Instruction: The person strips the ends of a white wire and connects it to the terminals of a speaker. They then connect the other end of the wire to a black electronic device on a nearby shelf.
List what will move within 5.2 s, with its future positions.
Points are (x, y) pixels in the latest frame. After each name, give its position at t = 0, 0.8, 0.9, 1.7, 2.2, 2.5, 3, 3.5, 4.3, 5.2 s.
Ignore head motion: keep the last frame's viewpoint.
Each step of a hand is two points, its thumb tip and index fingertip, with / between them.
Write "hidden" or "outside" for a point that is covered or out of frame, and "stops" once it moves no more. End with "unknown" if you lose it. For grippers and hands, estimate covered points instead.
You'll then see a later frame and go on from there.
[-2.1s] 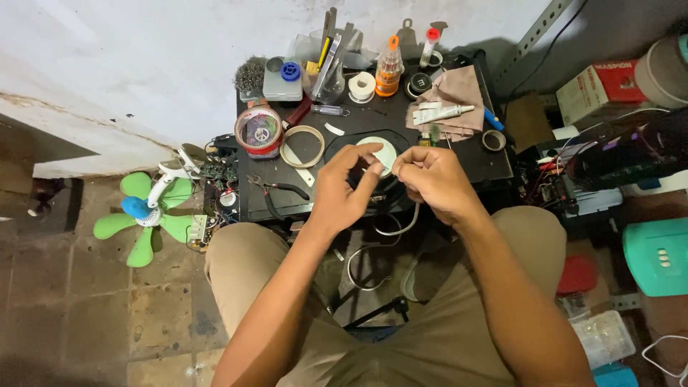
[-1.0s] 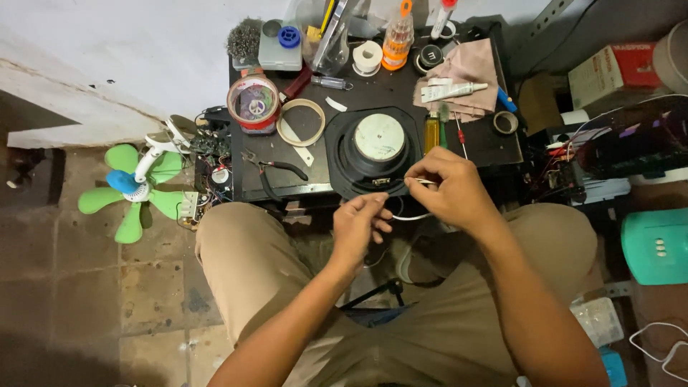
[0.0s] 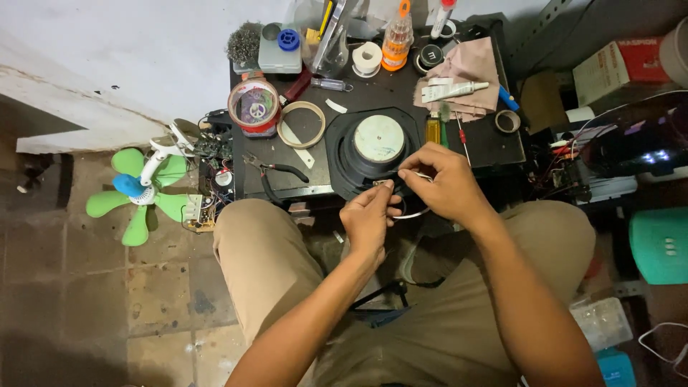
left hand: (392, 184)/(389, 186) (392, 184)/(393, 188) (392, 184)/(394, 189) (391, 193)/(397, 193) (389, 192)/(397, 195) (388, 190)/(398, 192) (379, 197)/(388, 189) (382, 196)/(389, 187) (383, 189)/(392, 188) (389, 187)/(393, 190)
right hand: (403, 174)/(400, 170) (405, 177)/(401, 176) (406, 177)/(403, 178) (401, 192)/(403, 194) (402, 195)/(399, 193) (400, 188)/(397, 186) (401, 185)/(404, 185) (397, 185)/(403, 187) (393, 184)/(395, 184) (401, 192)/(398, 186)

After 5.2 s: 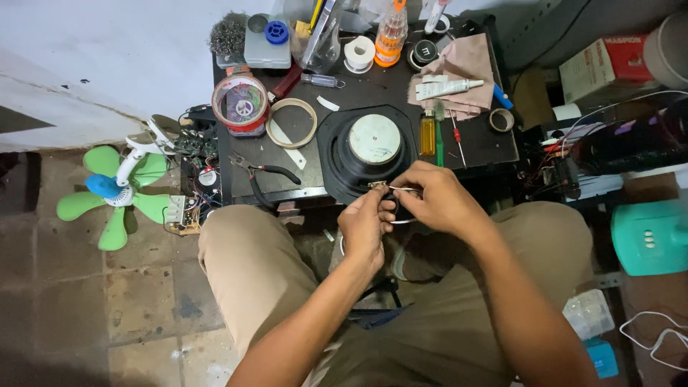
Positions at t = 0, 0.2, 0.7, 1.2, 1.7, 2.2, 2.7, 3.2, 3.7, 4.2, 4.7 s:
left hand: (384, 188)/(387, 191) (385, 190)/(388, 193) (382, 193)/(382, 192) (384, 194)/(384, 190) (386, 200)/(388, 194) (388, 197)/(389, 194) (386, 196)/(389, 196) (385, 199)/(389, 196) (384, 196)/(387, 194) (387, 202)/(390, 195) (378, 205)/(389, 195)

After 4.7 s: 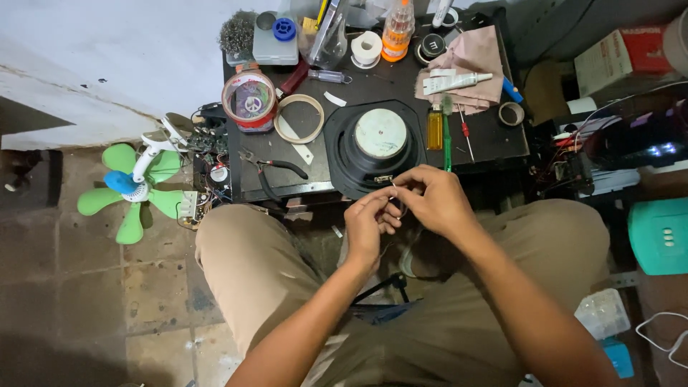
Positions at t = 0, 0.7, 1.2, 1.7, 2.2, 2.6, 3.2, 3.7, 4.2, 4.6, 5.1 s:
white wire: (403, 212) (394, 205) (399, 217) (401, 217) (402, 214) (405, 215) (395, 215) (387, 203) (385, 222) (384, 219) (386, 214)
left hand: (383, 199)/(395, 190) (386, 195)/(391, 187) (389, 192)/(387, 183) (386, 191)/(389, 187) (389, 189)/(392, 188) (395, 186)/(396, 184) (389, 196)/(390, 196) (381, 199)/(381, 194) (386, 195)/(385, 191) (383, 194)/(381, 189) (372, 193)/(372, 185)
right hand: (398, 190)/(395, 182) (394, 184)/(395, 181) (397, 182)/(390, 177) (399, 183)/(391, 179) (402, 190)/(396, 181) (402, 187)/(393, 179) (401, 190)/(398, 181) (400, 189)/(389, 179) (388, 208)/(383, 183) (388, 196)/(384, 187) (388, 185)/(387, 183)

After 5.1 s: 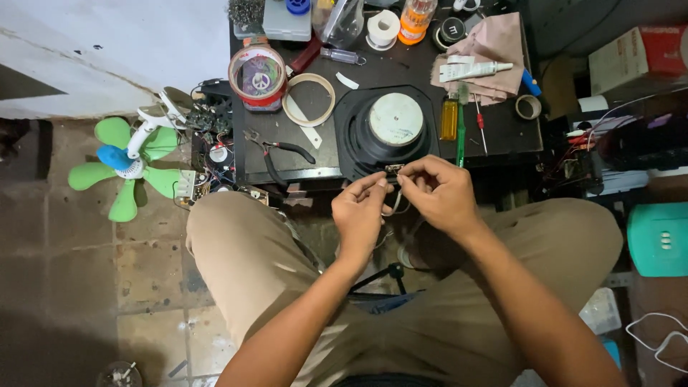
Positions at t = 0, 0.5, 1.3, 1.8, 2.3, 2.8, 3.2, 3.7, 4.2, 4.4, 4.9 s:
white wire: (397, 205) (394, 205) (395, 204) (397, 207) (397, 208) (393, 213) (401, 215) (401, 208) (396, 205) (409, 195) (414, 213)
left hand: (383, 183)/(383, 175) (384, 182)/(385, 174) (385, 183)/(386, 174) (385, 182)/(387, 173) (386, 180)/(389, 171) (379, 185)/(384, 183) (366, 186)/(371, 181) (377, 172)/(381, 167) (380, 174)/(387, 177) (411, 199)/(407, 186) (416, 213)/(423, 214)
right hand: (401, 176)/(400, 173) (398, 178)/(399, 175) (398, 179)/(398, 175) (399, 174)/(393, 168) (399, 173)/(398, 170) (394, 180)/(393, 178) (418, 162)/(416, 163) (407, 166)/(403, 163) (408, 164)/(405, 162) (409, 165)/(408, 159) (401, 173)/(401, 174)

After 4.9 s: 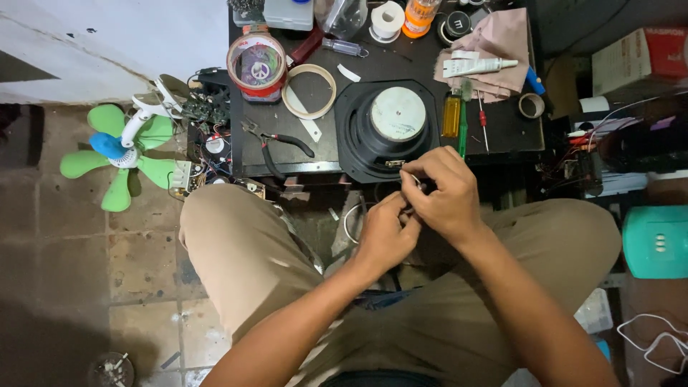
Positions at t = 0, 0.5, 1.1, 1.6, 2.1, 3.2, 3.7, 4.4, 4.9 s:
white wire: (414, 210) (410, 213) (408, 215) (399, 213) (393, 205) (392, 202) (391, 202) (386, 228) (383, 238)
left hand: (416, 209)/(423, 211) (411, 211)/(416, 216) (410, 213)/(416, 216) (389, 194)/(395, 188) (386, 174)/(380, 163) (382, 176)/(383, 173) (381, 178)/(381, 176) (384, 175)/(387, 172) (383, 176)/(389, 175)
right hand: (402, 168)/(403, 170) (403, 168)/(403, 171) (399, 170)/(400, 173) (399, 170)/(399, 171) (397, 170)/(396, 170) (397, 175)/(393, 174) (397, 173)/(395, 172) (394, 178)/(394, 164) (390, 174)/(385, 171)

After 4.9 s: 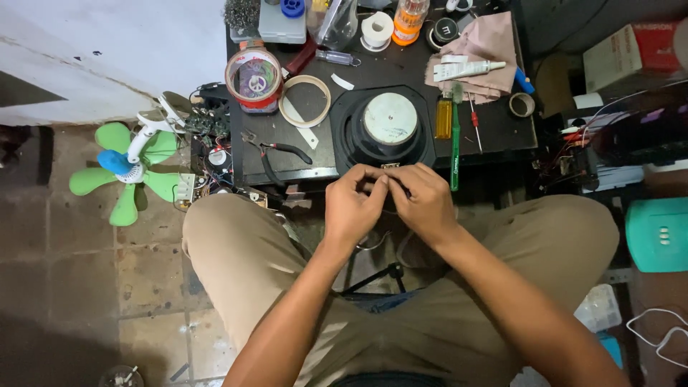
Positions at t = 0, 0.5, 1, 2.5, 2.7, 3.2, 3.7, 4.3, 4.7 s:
white wire: (382, 239) (385, 238) (384, 239) (383, 200) (384, 201) (384, 216) (379, 210) (375, 214) (381, 199)
left hand: (379, 178)/(385, 177) (378, 184)/(379, 170) (379, 180)/(376, 165) (380, 175)/(381, 172) (381, 177)/(383, 171) (377, 175)/(378, 174) (376, 179)/(381, 180) (377, 187)/(385, 186) (389, 227)/(372, 211)
right hand: (386, 176)/(380, 173) (387, 173)/(385, 174) (390, 173)/(389, 175) (390, 182)/(383, 174) (390, 182)/(383, 176) (390, 182)/(385, 176) (388, 181)/(385, 179) (390, 188)/(383, 179) (407, 200)/(400, 204)

